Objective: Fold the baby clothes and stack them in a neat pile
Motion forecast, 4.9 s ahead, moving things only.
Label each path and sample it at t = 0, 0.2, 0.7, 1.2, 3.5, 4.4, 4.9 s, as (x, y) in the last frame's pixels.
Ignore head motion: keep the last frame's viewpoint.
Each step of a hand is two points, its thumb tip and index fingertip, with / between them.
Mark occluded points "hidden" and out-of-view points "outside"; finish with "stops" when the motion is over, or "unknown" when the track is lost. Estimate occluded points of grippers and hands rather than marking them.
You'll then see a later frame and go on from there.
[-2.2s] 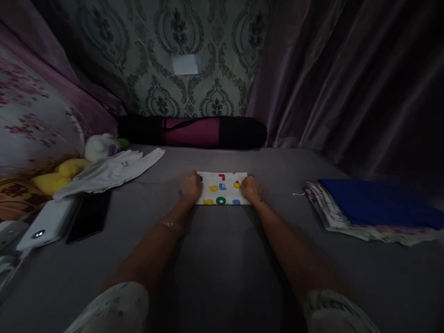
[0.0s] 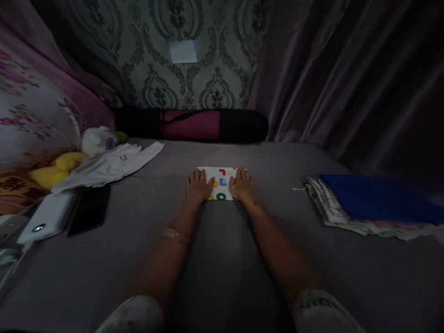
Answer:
right hand: (233, 178)/(239, 170) (233, 176)/(238, 167) (233, 178)/(239, 170) (227, 179)/(231, 171) (201, 178)/(207, 169) (191, 182)/(192, 170) (214, 177)/(215, 169)

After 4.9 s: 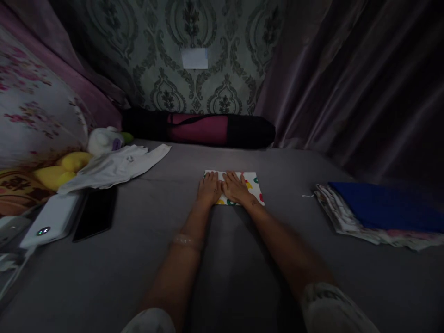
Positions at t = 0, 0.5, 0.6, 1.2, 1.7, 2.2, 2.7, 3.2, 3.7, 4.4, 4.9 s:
white baby garment with colorful letter print: (232, 189) (232, 189) (232, 189) (232, 189) (232, 189) (232, 189) (232, 189) (232, 189) (233, 187) (241, 166) (239, 186)
left hand: (219, 181)/(217, 173) (220, 182)/(218, 174) (220, 182)/(218, 174) (219, 181)/(214, 174) (221, 183)/(214, 176) (227, 190)/(223, 181) (226, 181)/(224, 174) (216, 175)/(216, 172) unknown
right hand: (224, 181)/(224, 173) (229, 179)/(231, 171) (231, 178)/(236, 171) (240, 177)/(246, 171) (240, 180)/(243, 173) (232, 191)/(232, 181) (236, 182)/(238, 175) (246, 175)/(243, 175) (250, 174)/(246, 170) (263, 168)/(255, 167) (262, 201)/(249, 198)

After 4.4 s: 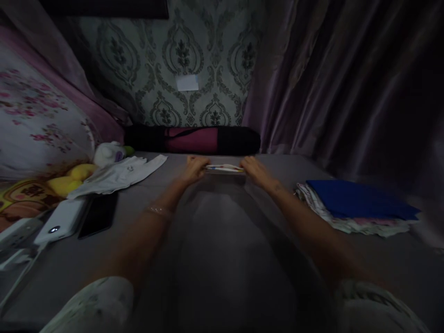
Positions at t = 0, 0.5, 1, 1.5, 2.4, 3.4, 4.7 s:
white baby garment with colorful letter print: (224, 168) (225, 187) stops
left hand: (204, 170)/(210, 167) (199, 198)/(210, 196) (223, 183)/(224, 176) (225, 186)/(222, 179) (219, 179)/(213, 175) (200, 168)/(205, 170) (206, 169)/(208, 167)
right hand: (245, 170)/(238, 170) (247, 200)/(236, 198) (229, 182)/(228, 174) (227, 187)/(227, 179) (238, 183)/(242, 177) (214, 179)/(218, 172) (208, 174)/(211, 170)

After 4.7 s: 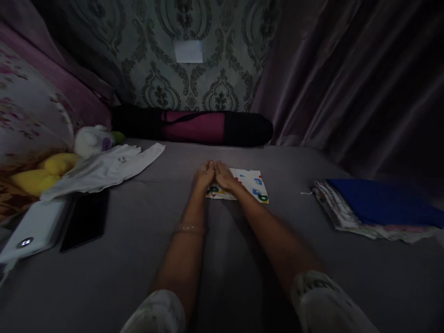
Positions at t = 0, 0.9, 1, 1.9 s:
left hand: (214, 162)/(214, 160) (231, 177)/(227, 170) (231, 175)/(227, 169) (225, 175)/(218, 169)
right hand: (216, 169)/(218, 163) (236, 176)/(235, 168) (239, 175)/(239, 167) (249, 176)/(253, 170)

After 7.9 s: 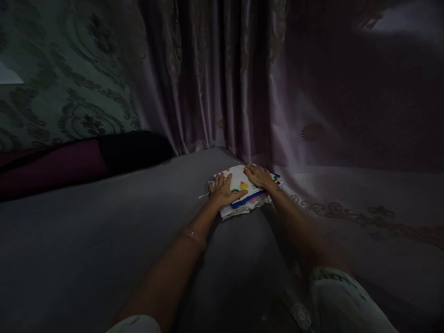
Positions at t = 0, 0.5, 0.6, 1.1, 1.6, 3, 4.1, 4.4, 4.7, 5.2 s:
white long-sleeved baby shirt: hidden outside outside outside outside outside (147, 210) (158, 217) (159, 218) (155, 219)
left hand: (246, 191)/(230, 175) (204, 188)/(198, 183) (182, 198)/(176, 192) (93, 236)/(88, 228) outside outside (63, 238)/(83, 216) (98, 229)/(103, 219) (93, 223)/(104, 222) (73, 223)/(91, 220)
right hand: (245, 169)/(245, 166) (228, 171)/(231, 166) (228, 174)/(230, 170) (193, 184)/(189, 177) (93, 254)/(98, 239) (95, 254)/(97, 241) (103, 198)/(121, 206) (131, 202)/(146, 207) (136, 209)/(149, 210) (111, 214)/(118, 213)

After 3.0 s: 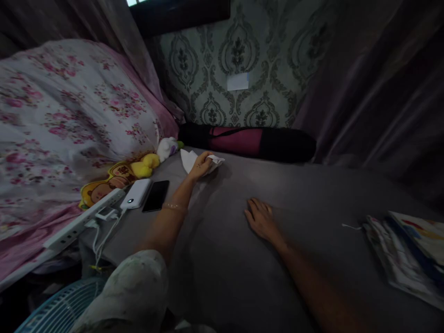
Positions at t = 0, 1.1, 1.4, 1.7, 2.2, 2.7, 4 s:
white long-sleeved baby shirt: (202, 164) (262, 198) (264, 209) (266, 211) (263, 208) (267, 207) (265, 190)
left hand: (211, 159)/(215, 157) (252, 192)/(262, 184) (262, 198)/(263, 191) (265, 192)/(266, 195) (260, 186)/(261, 189) (245, 196)/(244, 186) (233, 166)/(235, 166)
right hand: (247, 210)/(246, 201) (296, 182)/(298, 194) (289, 192)/(293, 202) (289, 200)/(294, 207) (278, 194)/(275, 194) (289, 188)/(290, 194) (301, 191)/(301, 193)

